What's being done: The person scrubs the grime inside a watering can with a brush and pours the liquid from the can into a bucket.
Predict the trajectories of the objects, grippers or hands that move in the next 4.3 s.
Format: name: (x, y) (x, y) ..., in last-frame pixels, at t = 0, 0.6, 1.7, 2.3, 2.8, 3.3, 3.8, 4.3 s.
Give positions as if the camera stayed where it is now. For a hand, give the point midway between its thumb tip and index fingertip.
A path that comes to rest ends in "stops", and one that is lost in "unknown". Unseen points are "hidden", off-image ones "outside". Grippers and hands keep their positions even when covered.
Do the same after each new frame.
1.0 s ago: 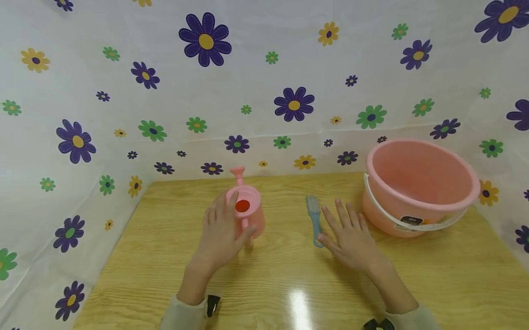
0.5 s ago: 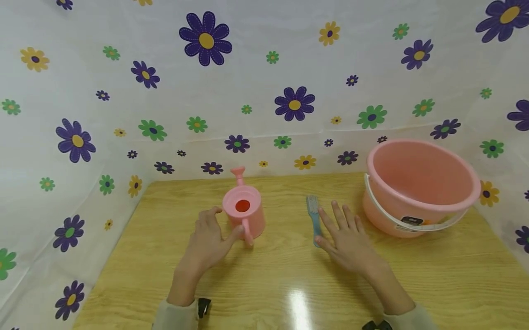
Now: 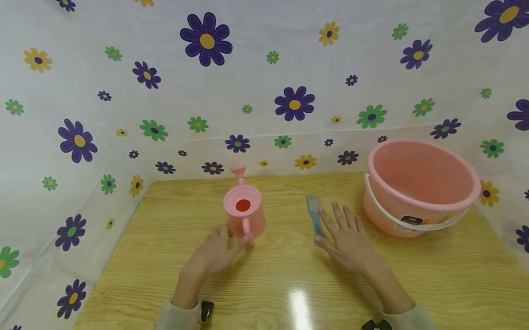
left hand: (234, 229) (245, 228) (248, 227) (238, 222) (233, 222) (233, 221) (232, 220) (222, 217)

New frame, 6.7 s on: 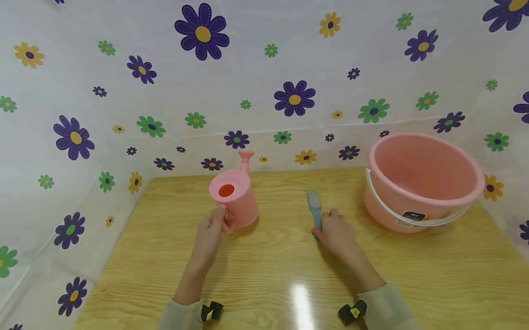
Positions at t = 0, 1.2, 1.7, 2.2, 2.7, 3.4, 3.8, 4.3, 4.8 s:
pink watering can: (235, 198) (231, 197) (231, 199) (232, 200) (233, 200) (235, 203) (239, 203) (243, 204) (248, 204)
blue scrub brush: (317, 213) (317, 212) (316, 211) (315, 212) (313, 214) (319, 208) (319, 201) (322, 191) (313, 188)
left hand: (220, 213) (223, 214) (224, 215) (225, 215) (226, 215) (225, 220) (225, 221) (230, 221) (235, 222)
right hand: (307, 225) (311, 224) (312, 223) (313, 225) (310, 227) (313, 220) (314, 208) (316, 200) (311, 199)

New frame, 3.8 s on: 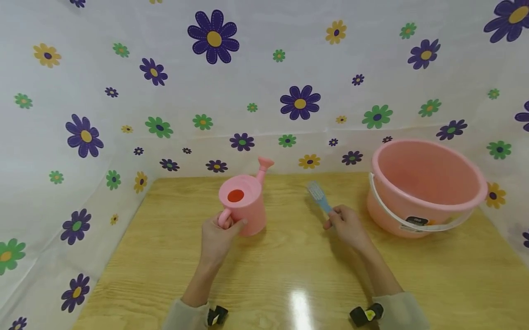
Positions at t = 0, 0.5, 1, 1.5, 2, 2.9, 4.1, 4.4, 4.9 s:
pink watering can: (244, 204) (248, 204) (253, 205) (261, 208) (265, 211) (267, 213) (266, 219) (265, 220) (262, 213)
blue scrub brush: (323, 203) (326, 192) (318, 189) (304, 197) (289, 200) (274, 202) (269, 212) (266, 212) (262, 205)
left hand: (231, 221) (235, 221) (240, 222) (248, 224) (250, 226) (252, 229) (251, 235) (252, 235) (249, 227)
right hand: (317, 210) (320, 202) (316, 200) (307, 208) (293, 204) (277, 198) (270, 209) (267, 210) (262, 204)

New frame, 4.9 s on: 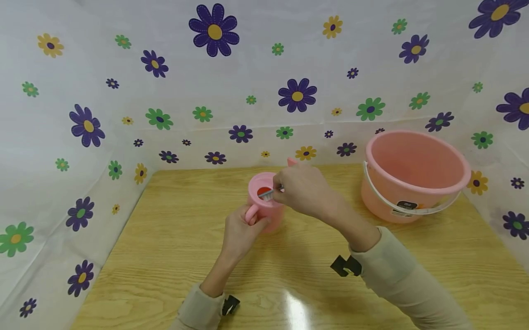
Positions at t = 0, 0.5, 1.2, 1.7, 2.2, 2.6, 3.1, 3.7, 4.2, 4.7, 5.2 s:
pink watering can: (266, 204) (265, 200) (263, 200) (269, 200) (276, 205) (277, 205) (277, 203) (277, 205) (277, 210) (279, 213) (278, 209)
blue scrub brush: (268, 193) (267, 191) (269, 194) (275, 200) (284, 209) (284, 211) (285, 210) (291, 211) (287, 219) (289, 221) (294, 213)
left hand: (254, 218) (253, 215) (253, 218) (260, 219) (264, 228) (267, 230) (266, 226) (266, 229) (266, 236) stops
right hand: (267, 193) (269, 191) (269, 195) (274, 200) (282, 206) (283, 209) (282, 208) (288, 207) (284, 214) (285, 213) (291, 207)

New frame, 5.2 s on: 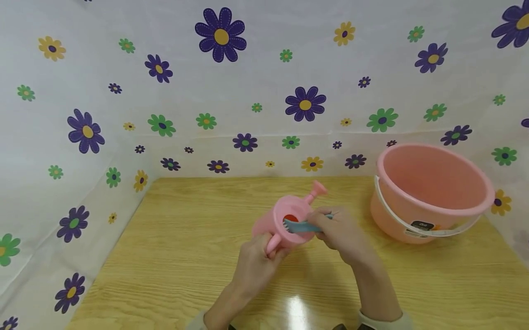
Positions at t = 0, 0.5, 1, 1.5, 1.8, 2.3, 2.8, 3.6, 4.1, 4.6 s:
pink watering can: (283, 221) (283, 218) (278, 213) (275, 212) (277, 211) (278, 209) (276, 212) stops
blue scrub brush: (301, 226) (303, 219) (297, 210) (285, 215) (286, 213) (294, 206) (287, 214) (288, 213) (294, 209) (283, 214)
left hand: (272, 248) (271, 246) (265, 242) (269, 235) (268, 240) (269, 233) (263, 239) stops
right hand: (298, 220) (301, 215) (293, 209) (277, 215) (273, 218) (296, 203) (283, 208) (283, 208) (297, 201) (277, 212)

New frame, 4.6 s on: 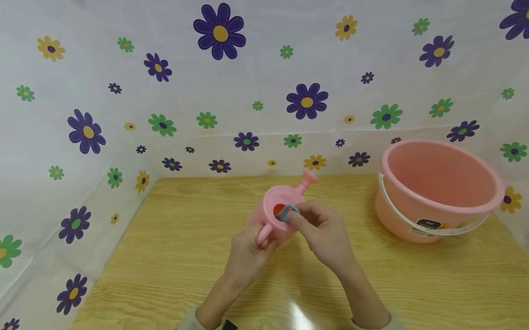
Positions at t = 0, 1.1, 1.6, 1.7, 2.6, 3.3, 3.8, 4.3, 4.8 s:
blue scrub brush: (285, 214) (288, 213) (299, 206) (298, 207) (296, 210) (291, 212) stops
right hand: (279, 212) (284, 209) (304, 196) (300, 198) (296, 202) (288, 206) (294, 201) (289, 205) (290, 203)

